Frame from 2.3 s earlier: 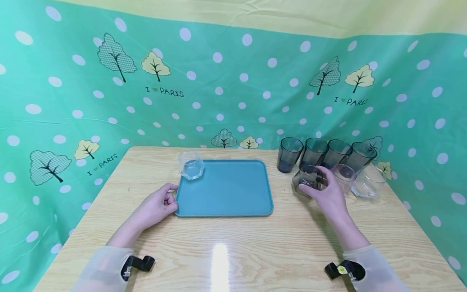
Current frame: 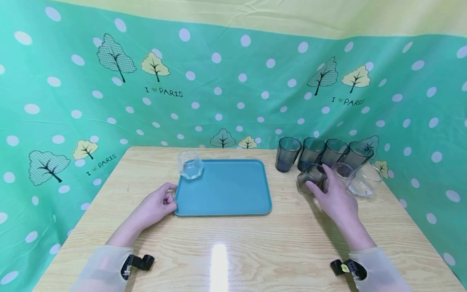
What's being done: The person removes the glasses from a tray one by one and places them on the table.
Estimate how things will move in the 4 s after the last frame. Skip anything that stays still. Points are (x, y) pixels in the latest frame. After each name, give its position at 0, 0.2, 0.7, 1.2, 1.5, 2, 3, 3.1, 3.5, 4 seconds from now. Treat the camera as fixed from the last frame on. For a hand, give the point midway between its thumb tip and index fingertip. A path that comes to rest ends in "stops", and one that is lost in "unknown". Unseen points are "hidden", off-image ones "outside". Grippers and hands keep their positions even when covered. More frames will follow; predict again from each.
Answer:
right hand: (315, 173) (317, 172) (300, 160) (243, 155) (221, 154) (199, 153) (186, 157) stops

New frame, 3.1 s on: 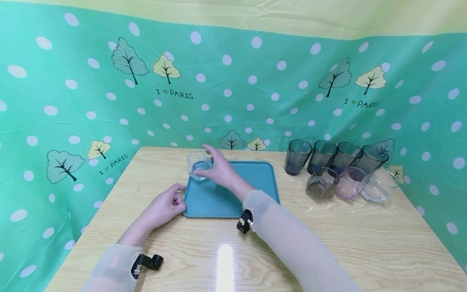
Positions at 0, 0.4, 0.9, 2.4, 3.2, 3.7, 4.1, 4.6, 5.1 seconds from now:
short clear faceted glass: (199, 165) (199, 165) (199, 165) (207, 162) (240, 158) (261, 161) (270, 163) (279, 166) (288, 170)
right hand: (195, 158) (194, 160) (194, 160) (202, 159) (236, 155) (258, 157) (268, 159) (278, 162) (287, 166)

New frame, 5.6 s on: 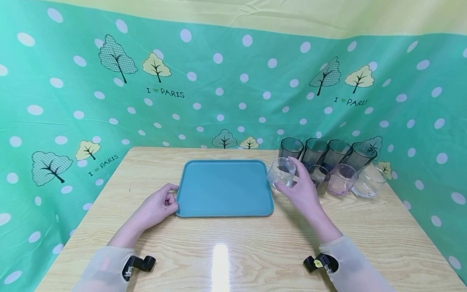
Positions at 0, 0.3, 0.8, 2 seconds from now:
short clear faceted glass: (282, 174) (282, 177) (284, 182) (285, 182)
right hand: (281, 170) (281, 174) (283, 179) (287, 178)

